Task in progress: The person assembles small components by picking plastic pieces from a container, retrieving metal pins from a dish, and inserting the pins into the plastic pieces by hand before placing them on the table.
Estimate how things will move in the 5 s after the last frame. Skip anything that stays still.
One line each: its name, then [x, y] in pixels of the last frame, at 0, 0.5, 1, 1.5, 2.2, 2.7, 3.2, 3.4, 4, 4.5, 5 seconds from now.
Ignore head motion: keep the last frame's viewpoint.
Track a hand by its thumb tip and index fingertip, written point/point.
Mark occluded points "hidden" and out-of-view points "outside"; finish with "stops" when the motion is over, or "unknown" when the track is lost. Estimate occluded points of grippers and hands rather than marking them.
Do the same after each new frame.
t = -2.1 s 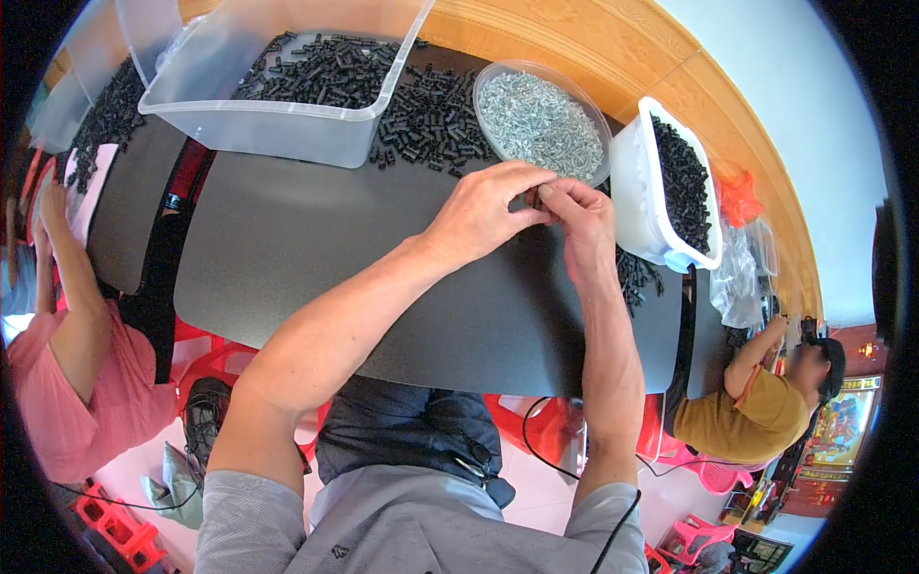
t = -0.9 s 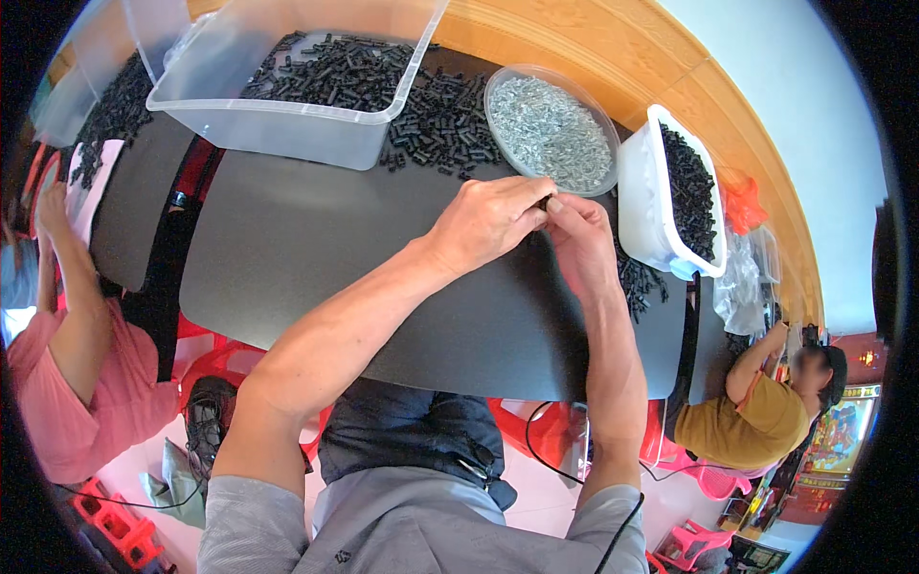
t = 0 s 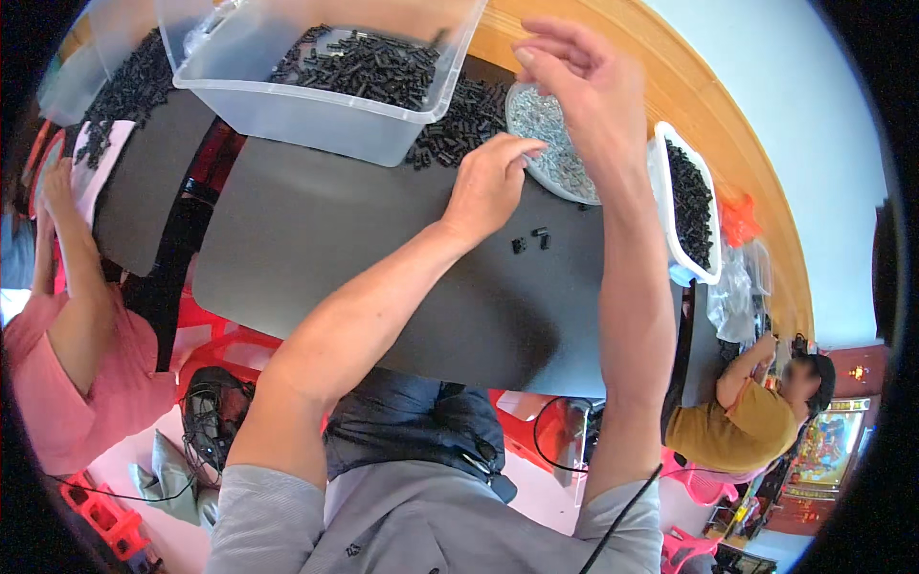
small black plastic piece: hidden hidden hidden [552, 173] [537, 157] [534, 156] [539, 171] [538, 174] [537, 178] [538, 165] [539, 161]
small metal pin: hidden hidden hidden hidden hidden hidden hidden [563, 155] [548, 173] [549, 169] hidden
left hand: [517, 161]/[540, 147] [518, 163]/[541, 151] [517, 164]/[541, 156] [546, 179]/[551, 172] [536, 163]/[539, 161] [533, 160]/[534, 155] [539, 178]/[540, 169] [537, 180]/[538, 173] [538, 185]/[535, 174] [539, 175]/[537, 164] [539, 172]/[538, 161]
right hand: [532, 61]/[526, 49] [558, 241]/[559, 228] [528, 258]/[528, 237] [549, 225]/[560, 207] [579, 173]/[578, 163] [557, 168]/[555, 161] [576, 158]/[570, 154] [575, 157]/[570, 149] [557, 168]/[559, 161] [564, 177]/[565, 170] [524, 248]/[535, 244]

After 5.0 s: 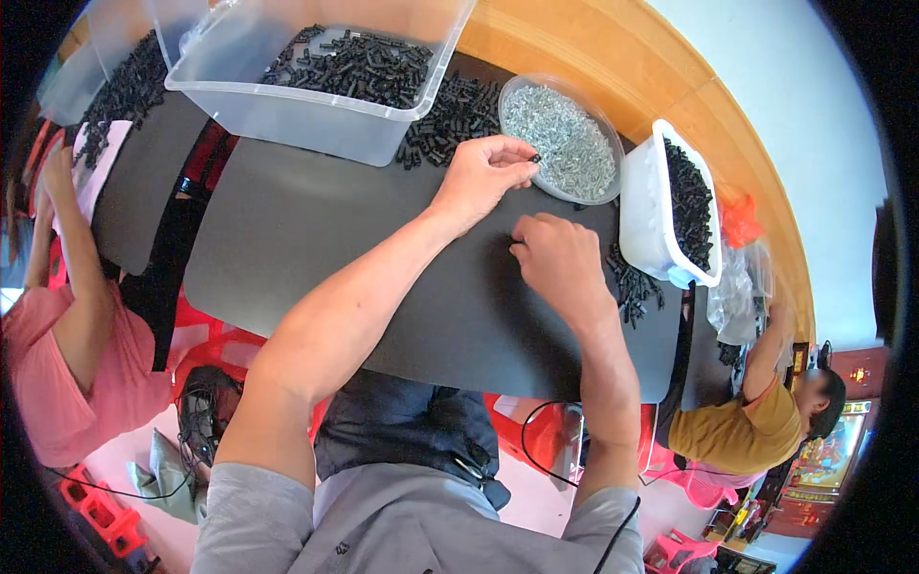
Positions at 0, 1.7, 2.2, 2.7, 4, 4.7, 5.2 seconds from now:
small black plastic piece: [536, 158] [538, 168] [542, 172] [542, 168] [542, 168] [537, 164] [540, 182]
left hand: [536, 169]/[534, 158] [535, 175]/[536, 167] [540, 178]/[539, 173] [540, 175]/[540, 170] [539, 176]/[539, 170] [536, 171]/[531, 153] [543, 200]/[552, 158]
right hand: [520, 246]/[531, 242] [551, 162]/[547, 155] [555, 167]/[547, 155] [557, 164]/[549, 152] [555, 163]/[550, 153] [546, 164]/[541, 153] [549, 172]/[560, 152]

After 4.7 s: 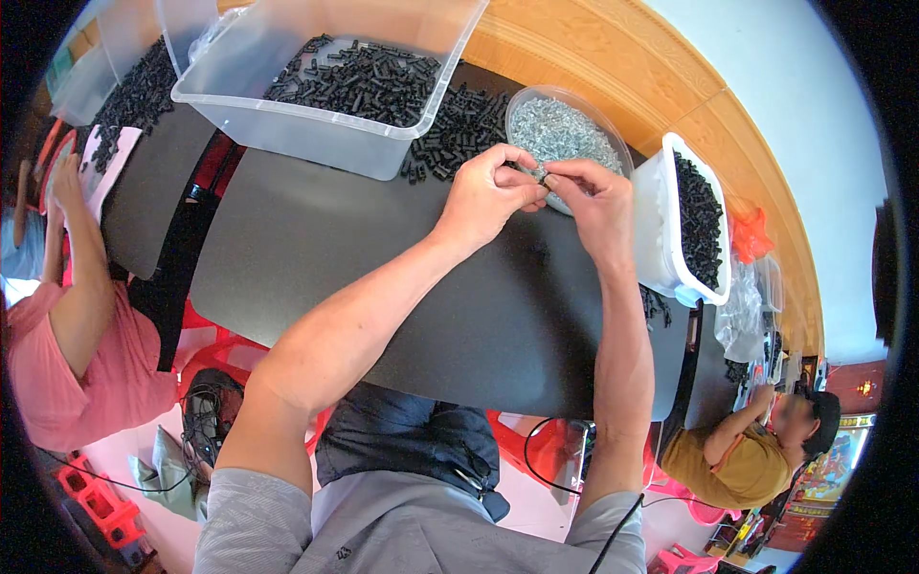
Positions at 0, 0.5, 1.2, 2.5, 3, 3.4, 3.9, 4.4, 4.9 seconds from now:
small black plastic piece: [543, 179] [546, 197] [546, 194] [545, 194] [536, 192] [556, 157] hidden hidden hidden
left hand: [542, 186]/[538, 167] [549, 215]/[559, 173] [550, 209]/[558, 176] [548, 210]/[551, 179] [544, 200]/[547, 176] [530, 186]/[544, 155] [523, 169]/[534, 157] [532, 200]/[542, 193] [529, 212]/[541, 208]
right hand: [552, 179]/[548, 168] [555, 187]/[567, 166] [555, 185]/[550, 191] [550, 196]/[541, 202] [545, 192]/[538, 201] [554, 167]/[556, 167] [610, 196]/[612, 183] [566, 253]/[587, 224] [608, 246]/[615, 228]

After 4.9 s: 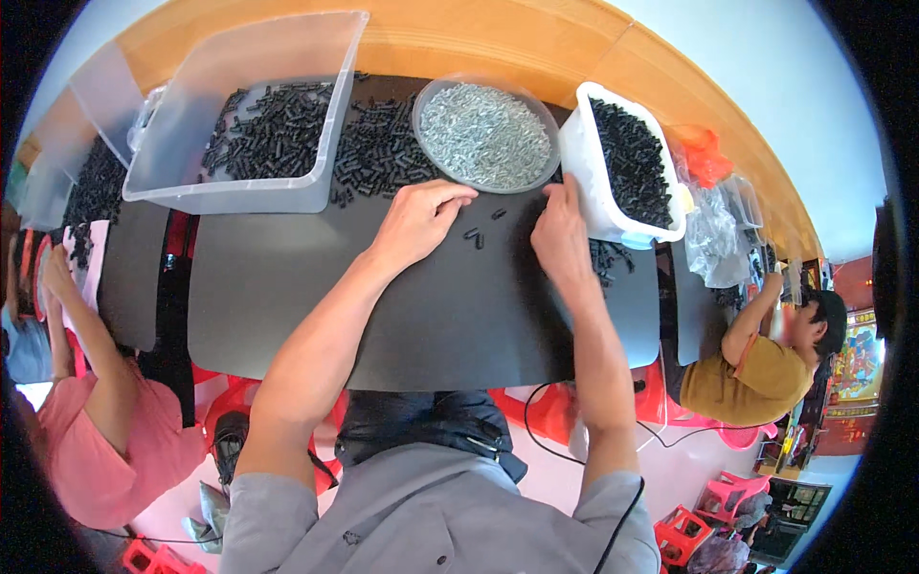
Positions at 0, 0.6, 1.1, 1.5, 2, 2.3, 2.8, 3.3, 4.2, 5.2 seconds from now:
few loose black plastic pieces: [475, 237] [475, 237] [479, 232] [464, 205] hidden hidden hidden hidden hidden hidden
handful of black plastic pieces: hidden hidden hidden hidden hidden hidden hidden hidden [596, 153] [512, 202]
left hand: [458, 202]/[470, 194] [456, 197]/[470, 190] [443, 194]/[464, 183] [389, 178]/[405, 164] [477, 250]/[464, 204] [464, 233]/[450, 197] [460, 226]/[455, 208] [456, 229]/[454, 210] [437, 229]/[440, 209] [422, 181]/[444, 175]
right hand: [551, 210]/[553, 191] [545, 229]/[547, 205] [485, 254]/[485, 209] [469, 211]/[466, 181] [505, 271]/[501, 259] [492, 281]/[487, 275] [500, 287]/[496, 279] [641, 180]/[622, 150] [597, 156]/[589, 143] [505, 213]/[499, 198]

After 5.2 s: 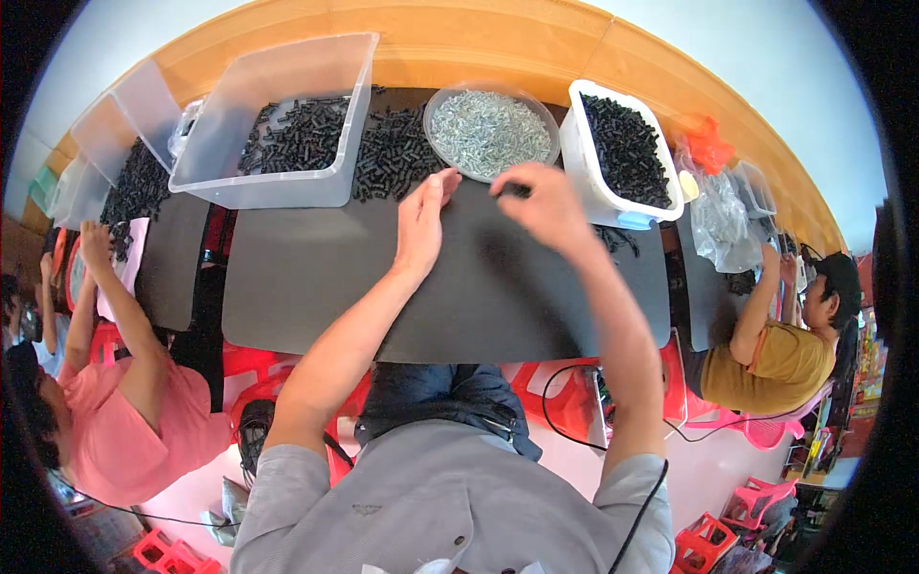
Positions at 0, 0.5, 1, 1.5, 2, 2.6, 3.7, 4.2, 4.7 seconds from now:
handful of black plastic pieces: [514, 191] [467, 219] [477, 219] stops
left hand: [433, 176]/[454, 171] [446, 178]/[467, 180] [426, 174]/[444, 160] [418, 169]/[424, 146] [411, 166]/[424, 149] [457, 177]/[468, 168] [444, 173]/[445, 160] [442, 172]/[444, 160] [449, 175]/[453, 163]
right hand: [507, 200]/[501, 188] [463, 219]/[458, 198] [486, 206]/[477, 178] [526, 188]/[537, 177] [537, 219]/[538, 210] [521, 253]/[524, 236] [526, 262]/[530, 256] [537, 252]/[539, 246] [533, 214]/[533, 208]

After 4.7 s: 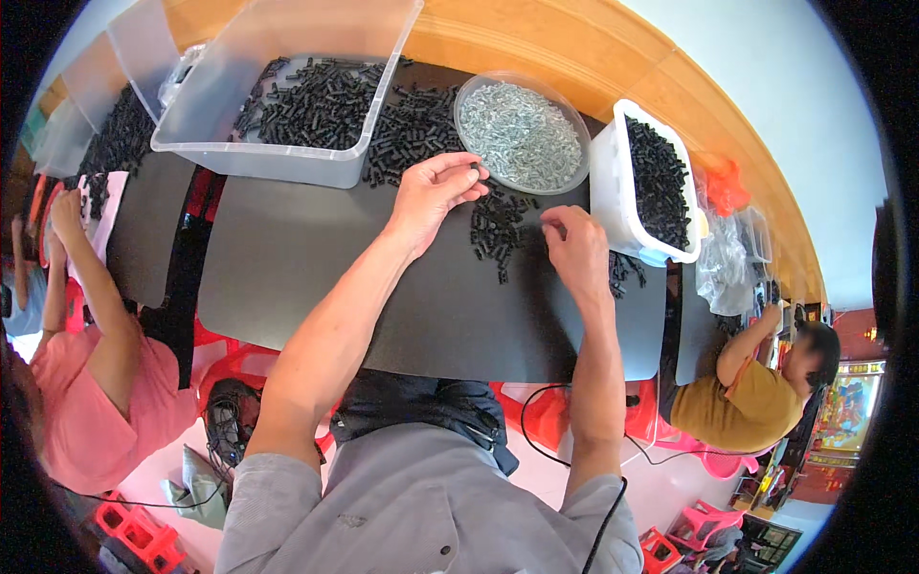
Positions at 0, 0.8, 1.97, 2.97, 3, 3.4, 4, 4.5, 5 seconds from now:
small black plastic cap: hidden hidden hidden [512, 244] [515, 242] [556, 274] stops
right hand: [551, 227]/[553, 220] [503, 253]/[504, 239] [509, 251]/[506, 240] [519, 248]/[517, 237] [523, 246]/[520, 235] [551, 175]/[549, 167] [538, 156]/[531, 149] [539, 146]/[539, 139] [533, 148]/[525, 143]

